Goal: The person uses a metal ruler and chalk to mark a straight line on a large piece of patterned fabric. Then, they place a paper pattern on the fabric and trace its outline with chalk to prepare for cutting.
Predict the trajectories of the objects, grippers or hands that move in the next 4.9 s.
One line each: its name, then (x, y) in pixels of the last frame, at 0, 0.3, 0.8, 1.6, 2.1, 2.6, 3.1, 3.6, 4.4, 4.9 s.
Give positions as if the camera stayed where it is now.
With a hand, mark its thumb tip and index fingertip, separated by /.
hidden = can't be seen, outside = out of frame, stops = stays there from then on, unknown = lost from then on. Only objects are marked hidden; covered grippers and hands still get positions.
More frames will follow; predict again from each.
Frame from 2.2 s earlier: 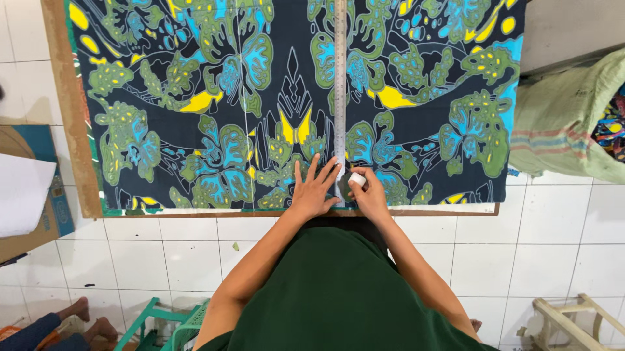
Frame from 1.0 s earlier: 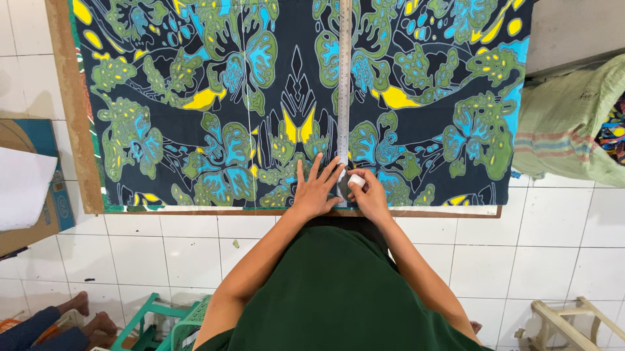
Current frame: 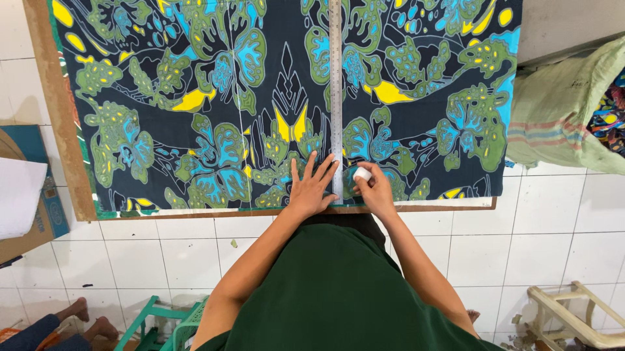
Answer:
long metal ruler: (336, 93) (337, 95) (336, 112) (337, 115) (338, 114) (337, 127) (338, 127) (338, 130) (337, 110) (331, 31)
white tailor's chalk: (362, 174) (369, 173) (375, 176) (375, 182) (373, 182) (374, 181) (358, 168) (349, 112) (382, 178) outside
left hand: (336, 199)/(337, 162) (338, 200)/(337, 162) (337, 199)/(337, 163) (335, 197)/(337, 164) (336, 197)/(338, 164) (335, 197)/(338, 164) (337, 203)/(339, 163) (337, 204)/(338, 165) (336, 195)/(336, 163) (331, 50)/outside
right hand: (356, 177)/(358, 165) (362, 178)/(364, 165) (370, 180)/(372, 166) (370, 186)/(373, 173) (367, 186)/(370, 173) (370, 187)/(373, 174) (357, 173)/(359, 161) (346, 113)/(351, 103) (379, 184)/(381, 170) (364, 2)/outside

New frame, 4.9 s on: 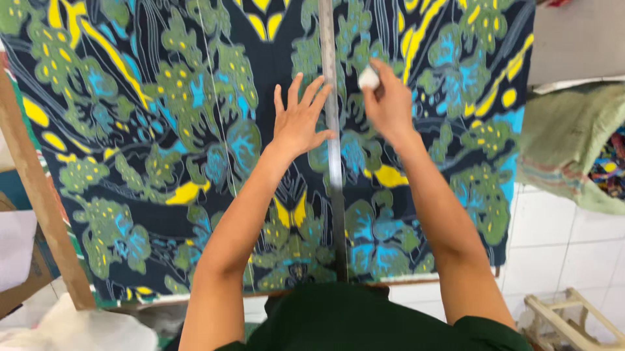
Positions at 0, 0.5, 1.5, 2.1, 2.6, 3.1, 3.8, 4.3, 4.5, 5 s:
long metal ruler: (332, 122) (327, 92) (341, 122) (331, 110) (248, 172) (352, 291) (360, 323) (347, 298) (352, 300) (370, 300)
white tailor's chalk: (368, 79) (371, 150) (375, 255) hidden hidden hidden hidden hidden hidden hidden
left hand: (332, 140)/(327, 89) (326, 131)/(322, 74) (345, 144)/(340, 111) (336, 244)/(338, 239) (246, 287)/(247, 288) (249, 339)/(235, 342) (238, 325)/(231, 319) (329, 302)/(326, 294) (345, 307)/(335, 297) (357, 309)/(353, 296)
right hand: (367, 88)/(373, 65) outside (377, 256)/(371, 252) (353, 260)/(346, 257) (338, 274)/(348, 277) (389, 293)/(386, 269) (381, 319)/(381, 313) (360, 305)/(364, 298) (367, 308)/(372, 299) (386, 309)/(392, 302)

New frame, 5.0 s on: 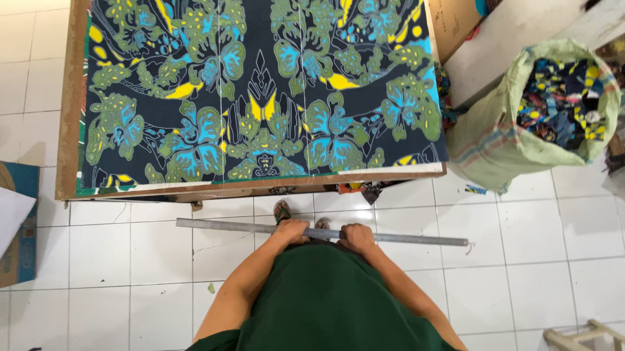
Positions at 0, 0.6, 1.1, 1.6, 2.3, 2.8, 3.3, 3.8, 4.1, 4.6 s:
long metal ruler: (322, 233) (317, 250) (311, 251) (311, 266) (229, 140) outside (24, 60) (8, 58) (58, 55) (358, 79)
left hand: (309, 241)/(306, 231) (310, 255)/(308, 251) (308, 256)/(304, 253) (301, 272)/(301, 269) (171, 287)/(162, 280) (35, 189)/(27, 189) (59, 145)/(48, 141) (96, 169)/(103, 171) (189, 191)/(190, 190) (375, 200)/(379, 193)
right hand: (338, 242)/(344, 235) (343, 254)/(343, 249) (339, 258)/(339, 253) (336, 270)/(338, 265) (184, 215)/(178, 193) (223, 247)/(231, 240) (219, 246)/(229, 248) (172, 223)/(188, 215) (197, 226)/(207, 216) (409, 231)/(419, 228)

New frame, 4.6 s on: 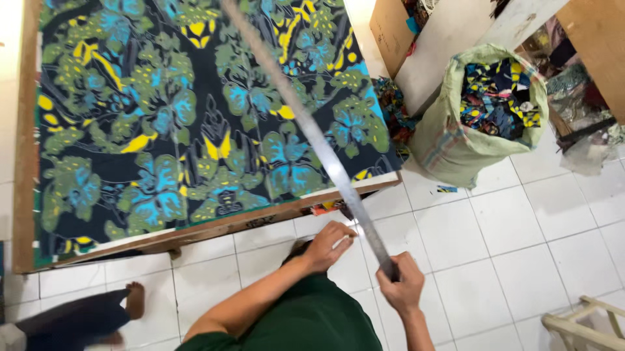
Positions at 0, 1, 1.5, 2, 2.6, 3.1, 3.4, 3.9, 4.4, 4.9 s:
long metal ruler: (312, 135) (438, 9) outside outside outside outside outside outside outside outside
left hand: (348, 239)/(351, 231) (347, 142)/(339, 125) (379, 94)/(376, 92) (374, 31)/(372, 31) (279, 34)/(281, 35) outside (226, 15)/(224, 21) (216, 36)/(212, 45) (205, 29)/(205, 36) (194, 2)/outside
right hand: (382, 263)/(390, 260) (475, 104)/(480, 100) (445, 54)/(446, 52) (406, 14)/(408, 10) outside outside outside outside outside outside

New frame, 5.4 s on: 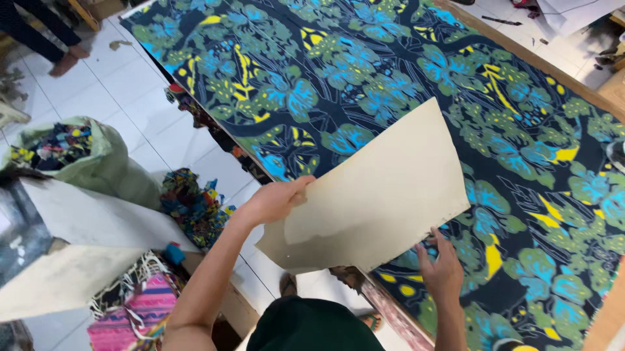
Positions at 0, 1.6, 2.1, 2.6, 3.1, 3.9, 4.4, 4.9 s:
cream paper pattern piece: (376, 200) (550, 233) (567, 274) (586, 320) outside outside (568, 274) (537, 260)
left hand: (298, 198)/(311, 178) (253, 323)/(256, 307) (230, 346)/(235, 334) outside outside (389, 313)/(394, 312) (429, 262)/(436, 260) (408, 237)/(421, 231)
right hand: (418, 244)/(434, 227) (568, 295)/(561, 288) unknown

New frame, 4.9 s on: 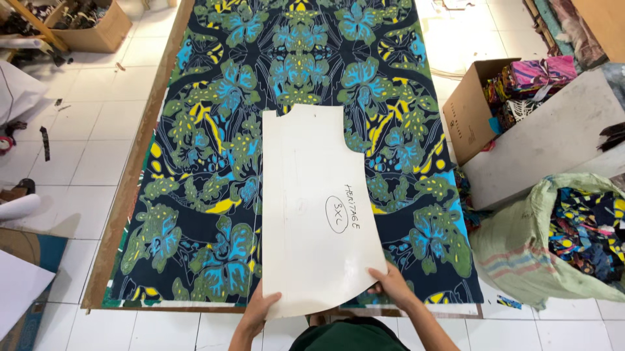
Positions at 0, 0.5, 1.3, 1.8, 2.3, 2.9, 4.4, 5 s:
cream paper pattern piece: (314, 210) (396, 172) (421, 158) (412, 160) (360, 191) (362, 187) (361, 227) (361, 221)
left hand: (280, 293)/(276, 275) (344, 271)/(336, 252) (354, 267)/(353, 245) (346, 268)/(344, 247) (314, 270)/(313, 265) (314, 271)/(313, 269) (313, 283)/(303, 271) (313, 287)/(306, 266)
right hand: (372, 268)/(371, 263) (430, 270)/(428, 271) (434, 272)/(431, 274) (429, 272)/(425, 273) (405, 268)/(404, 269) (408, 265)/(409, 267) (409, 270)/(418, 273) (414, 272)/(422, 277)

